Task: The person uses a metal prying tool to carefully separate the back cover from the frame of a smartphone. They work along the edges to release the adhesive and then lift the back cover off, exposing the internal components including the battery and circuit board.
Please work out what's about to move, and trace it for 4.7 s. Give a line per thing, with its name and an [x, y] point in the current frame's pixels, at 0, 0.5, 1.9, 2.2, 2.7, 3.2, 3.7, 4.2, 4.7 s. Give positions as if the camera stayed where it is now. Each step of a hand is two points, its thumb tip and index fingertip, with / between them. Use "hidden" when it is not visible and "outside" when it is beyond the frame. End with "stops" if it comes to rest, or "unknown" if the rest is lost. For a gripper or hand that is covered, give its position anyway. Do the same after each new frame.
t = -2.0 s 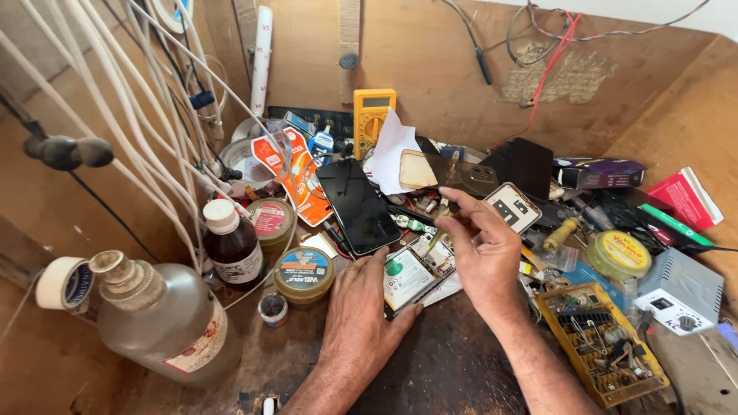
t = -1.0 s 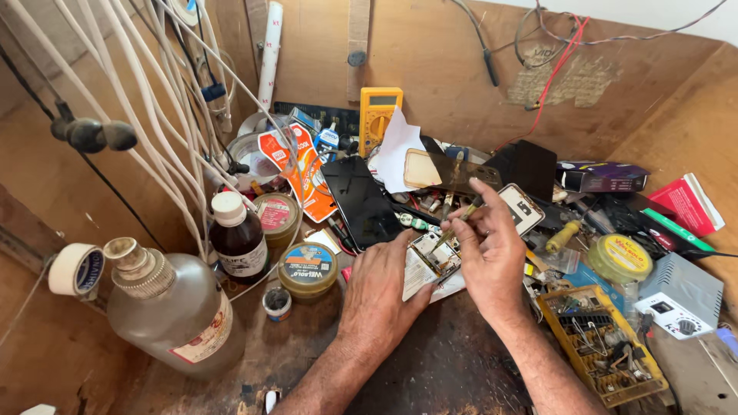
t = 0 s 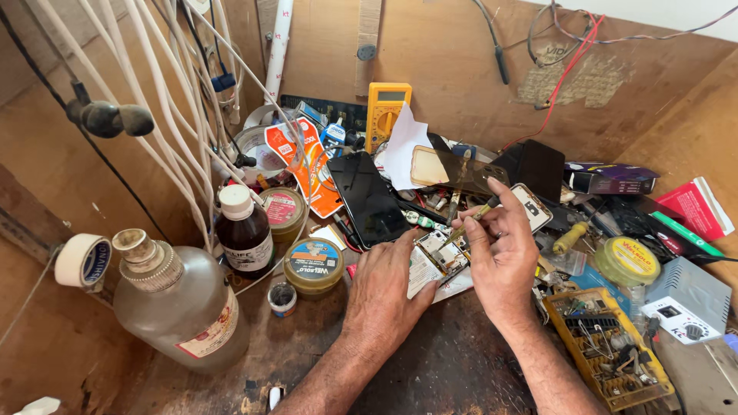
small yellow-handled screwdriver: [469, 222] [471, 225] [439, 239] [433, 240] [438, 237] [483, 252] [506, 275] [498, 224] [505, 239]
right hand: [468, 221]/[490, 181] [471, 221]/[495, 187] [434, 254]/[445, 247] [434, 256]/[446, 254] [433, 251]/[447, 250] [469, 260]/[479, 261] [488, 282]/[493, 280] [490, 242]/[489, 228] [487, 246]/[518, 213]

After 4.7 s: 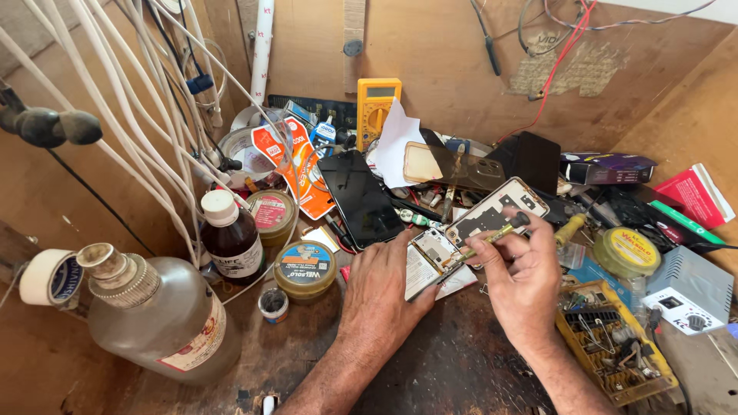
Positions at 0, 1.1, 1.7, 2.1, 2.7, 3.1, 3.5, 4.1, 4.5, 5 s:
small yellow-handled screwdriver: [497, 235] [478, 243] [479, 243] [478, 243] [479, 242] [479, 240] [478, 238] [472, 237] [470, 234] [468, 239]
right hand: [479, 242]/[509, 208] [460, 248]/[492, 206] [460, 253]/[486, 211] [463, 252]/[489, 209] [465, 253]/[488, 208] [469, 247]/[489, 207] [470, 246]/[487, 207] [460, 255]/[478, 210] [460, 246]/[473, 207] [468, 236]/[471, 206]

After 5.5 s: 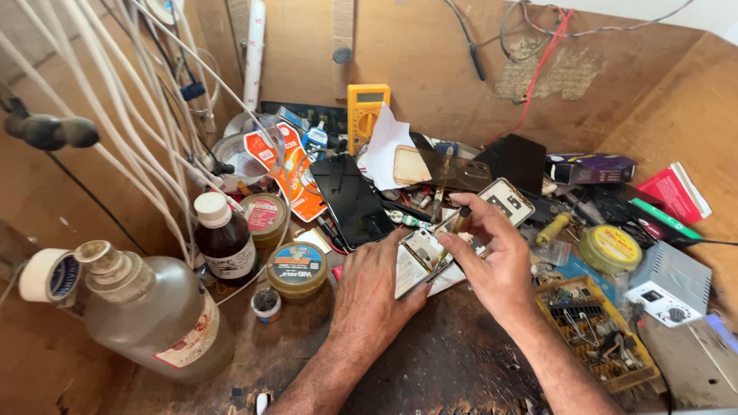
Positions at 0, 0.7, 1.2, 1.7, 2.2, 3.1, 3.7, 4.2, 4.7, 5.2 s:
small yellow-handled screwdriver: [457, 228] [456, 234] [466, 231] [464, 265] [449, 263] [436, 258] [431, 263] [482, 229] [482, 225] [484, 232]
right hand: [448, 237]/[455, 202] [449, 234]/[458, 197] [462, 235]/[484, 188] [447, 270]/[456, 264] [444, 273]/[447, 262] [443, 274]/[444, 257] [443, 276]/[448, 260] [477, 239]/[465, 235] [474, 234]/[467, 237] [472, 240]/[489, 206]

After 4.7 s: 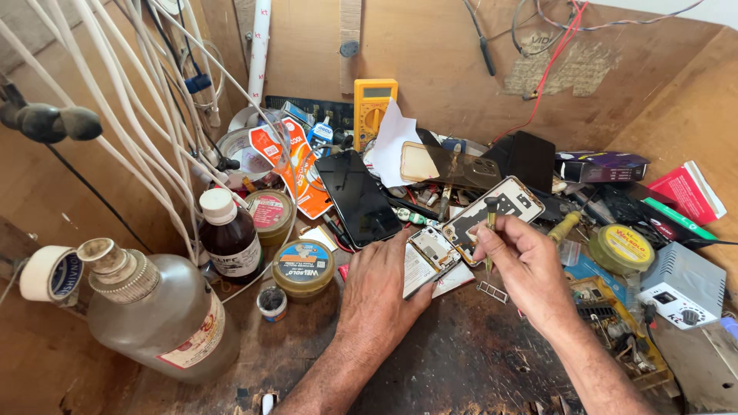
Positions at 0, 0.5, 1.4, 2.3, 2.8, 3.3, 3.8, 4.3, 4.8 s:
small yellow-handled screwdriver: [490, 225] [493, 233] [490, 234] [480, 242] [476, 241] [481, 243] [479, 242] [478, 238] [474, 236]
right hand: [482, 234]/[474, 237] [480, 241]/[498, 207] [478, 242]/[511, 200] [470, 249]/[500, 209] [460, 250]/[487, 209] [470, 249]/[502, 206] [468, 251]/[498, 208] [463, 241]/[480, 225] [459, 246]/[464, 218]

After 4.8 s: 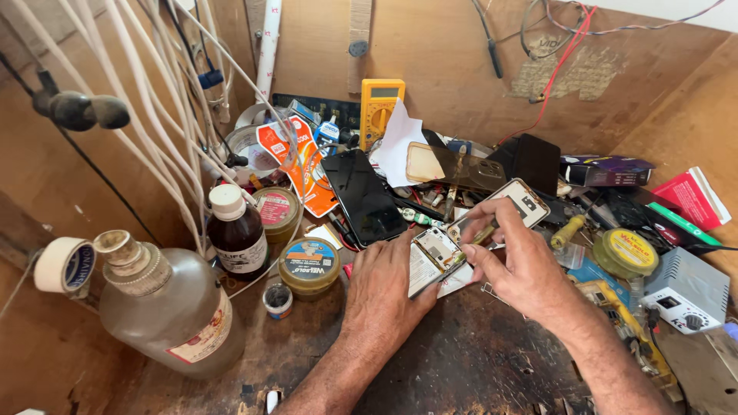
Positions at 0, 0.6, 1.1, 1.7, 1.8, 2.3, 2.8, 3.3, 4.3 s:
right hand: [465, 246]/[471, 219] [465, 240]/[476, 215] [463, 244]/[472, 214] [464, 237]/[489, 200] [462, 237]/[486, 198] [474, 234]/[483, 211] [470, 241]/[487, 197] [472, 238]/[493, 196] [481, 242]/[504, 208]

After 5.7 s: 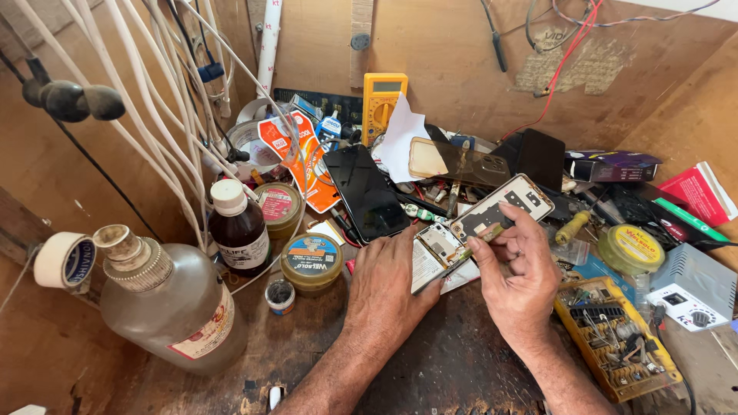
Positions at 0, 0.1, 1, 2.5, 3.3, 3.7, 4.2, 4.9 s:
right hand: [478, 241]/[505, 208] [478, 237]/[504, 215] [466, 242]/[477, 215] [481, 242]/[516, 200] [477, 243]/[511, 212] [476, 243]/[509, 211] [477, 243]/[510, 212] [462, 240]/[483, 195]

